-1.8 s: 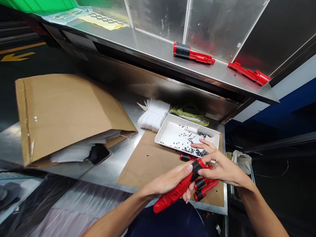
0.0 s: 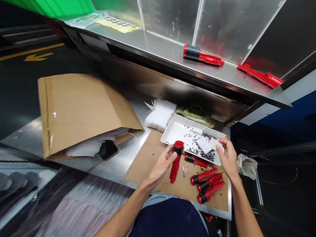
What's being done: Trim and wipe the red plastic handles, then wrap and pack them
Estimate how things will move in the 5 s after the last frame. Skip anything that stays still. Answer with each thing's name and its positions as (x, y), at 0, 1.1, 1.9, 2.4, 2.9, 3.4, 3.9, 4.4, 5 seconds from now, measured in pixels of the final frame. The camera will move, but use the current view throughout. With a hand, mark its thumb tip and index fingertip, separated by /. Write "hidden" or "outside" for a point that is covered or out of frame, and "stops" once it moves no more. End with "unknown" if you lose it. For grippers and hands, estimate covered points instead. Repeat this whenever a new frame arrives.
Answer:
red plastic handle with black grip: (176, 161) (155, 163) stops
red plastic handle with black grip: (203, 176) (192, 185) (176, 174) (188, 178) (189, 180) (192, 182) (194, 183) (194, 186) (196, 185)
metal nail clipper: (185, 172) (185, 172) (191, 173) (224, 205) (202, 213) (201, 216) (202, 218) (207, 219) (203, 220)
left hand: (177, 152)/(178, 147) (172, 175)/(184, 183) (174, 164)/(184, 154) (186, 172)/(191, 155) (187, 174)/(192, 156) (190, 177)/(196, 159) (191, 178)/(198, 160) (193, 178)/(201, 161) (195, 178)/(200, 161)
right hand: (217, 146)/(218, 142) (188, 200)/(184, 193) (190, 172)/(189, 166) (215, 210)/(206, 202) (201, 217)/(207, 220) (200, 218)/(204, 220) (200, 218)/(204, 226) (206, 225)/(215, 228) (203, 221)/(208, 229)

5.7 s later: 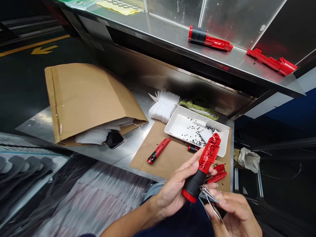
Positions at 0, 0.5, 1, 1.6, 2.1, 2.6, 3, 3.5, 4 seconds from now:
red plastic handle with black grip: (202, 168) (204, 169) (205, 170) (205, 169) (200, 166) (202, 171) (198, 154) (183, 181) (186, 186)
metal nail clipper: (211, 200) (210, 199) (214, 200) (212, 199) (231, 175) hidden hidden hidden (196, 161)
left hand: (200, 164)/(206, 149) (202, 164)/(207, 150) (203, 164)/(208, 151) (205, 165)/(208, 150) (197, 158)/(209, 150) (195, 158)/(211, 162) (172, 144)/(198, 140) (196, 157)/(200, 172) (204, 168)/(207, 181)
right hand: (207, 202)/(214, 209) (207, 201)/(213, 209) (217, 207)/(221, 212) (208, 199)/(213, 206) (224, 175)/(232, 170) unknown

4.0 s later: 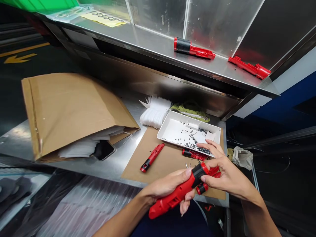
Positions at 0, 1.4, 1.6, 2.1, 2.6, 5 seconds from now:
red plastic handle with black grip: (179, 191) (181, 186) (178, 184) (180, 186) (181, 186) hidden
left hand: (194, 170)/(199, 183) (192, 161)/(196, 175) (186, 161)/(197, 173) (190, 167)/(196, 178) (191, 163)/(198, 176) unknown
right hand: (199, 178)/(202, 181) (206, 165)/(206, 162) (217, 154)/(213, 153) (196, 175)/(199, 180) (199, 174)/(193, 173) unknown

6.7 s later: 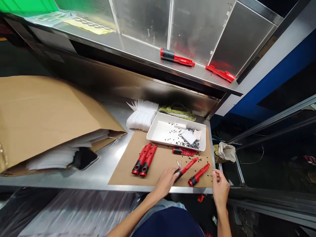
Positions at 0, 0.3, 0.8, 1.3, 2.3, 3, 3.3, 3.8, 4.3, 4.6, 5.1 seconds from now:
red plastic handle with black grip: (186, 169) (164, 160) (177, 156) (178, 153) (185, 159) (187, 160) (188, 160) (187, 160) (189, 161) stops
metal nail clipper: (179, 163) (183, 164) (193, 165) (202, 171) (191, 177) (191, 177) (192, 178) (197, 178) (194, 178) (194, 179) (197, 179)
left hand: (179, 170)/(180, 173) (156, 168)/(167, 168) (167, 151)/(178, 144) (172, 148)/(179, 143) (180, 152)/(186, 145) (183, 153)/(189, 147) (184, 153)/(190, 147) (184, 151)/(191, 146) (185, 152)/(191, 148) (186, 152)/(190, 149) (187, 151)/(193, 148)
right hand: (211, 171)/(209, 171) (175, 167)/(176, 163) (193, 163)/(189, 162) (202, 171)/(213, 156) (191, 179)/(197, 174) (190, 178)/(196, 172) (190, 178)/(195, 175) (197, 181)/(204, 176) (191, 179)/(198, 174) (193, 179)/(198, 174) unknown

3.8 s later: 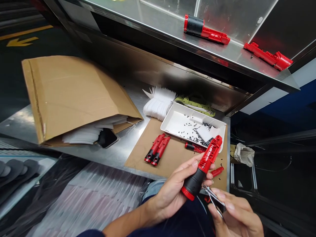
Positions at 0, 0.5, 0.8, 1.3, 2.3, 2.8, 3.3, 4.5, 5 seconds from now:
red plastic handle with black grip: (202, 168) (204, 168) (205, 168) (206, 168) (207, 170) (208, 171) (209, 171) (207, 171) (203, 168)
metal nail clipper: (213, 198) (210, 197) (210, 198) (214, 199) (221, 203) (213, 201) (227, 205) (225, 203) (240, 191)
left hand: (202, 163)/(211, 155) (203, 163)/(210, 155) (204, 164)/(209, 156) (206, 163)/(213, 157) (207, 165)/(214, 157) (208, 167)/(212, 157) (210, 167)/(215, 160) (208, 164)/(215, 158) (199, 161)/(209, 161)
right hand: (215, 209)/(227, 208) (208, 202)/(220, 204) (209, 201)/(220, 205) unknown

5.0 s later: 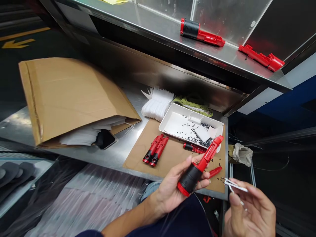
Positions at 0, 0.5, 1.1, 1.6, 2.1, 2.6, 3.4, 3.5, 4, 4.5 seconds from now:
red plastic handle with black grip: (200, 167) (195, 164) (190, 154) (183, 177) (186, 180) (188, 180) (187, 175) stops
metal nail clipper: (236, 188) hidden hidden (195, 155) stops
left hand: (196, 160)/(205, 159) (189, 157)/(203, 164) (185, 146)/(189, 134) (195, 161)/(208, 181) (199, 163)/(211, 183) (202, 163)/(207, 191) (201, 158)/(204, 183) (200, 158)/(204, 182) (197, 159)/(199, 183) (197, 158)/(199, 185)

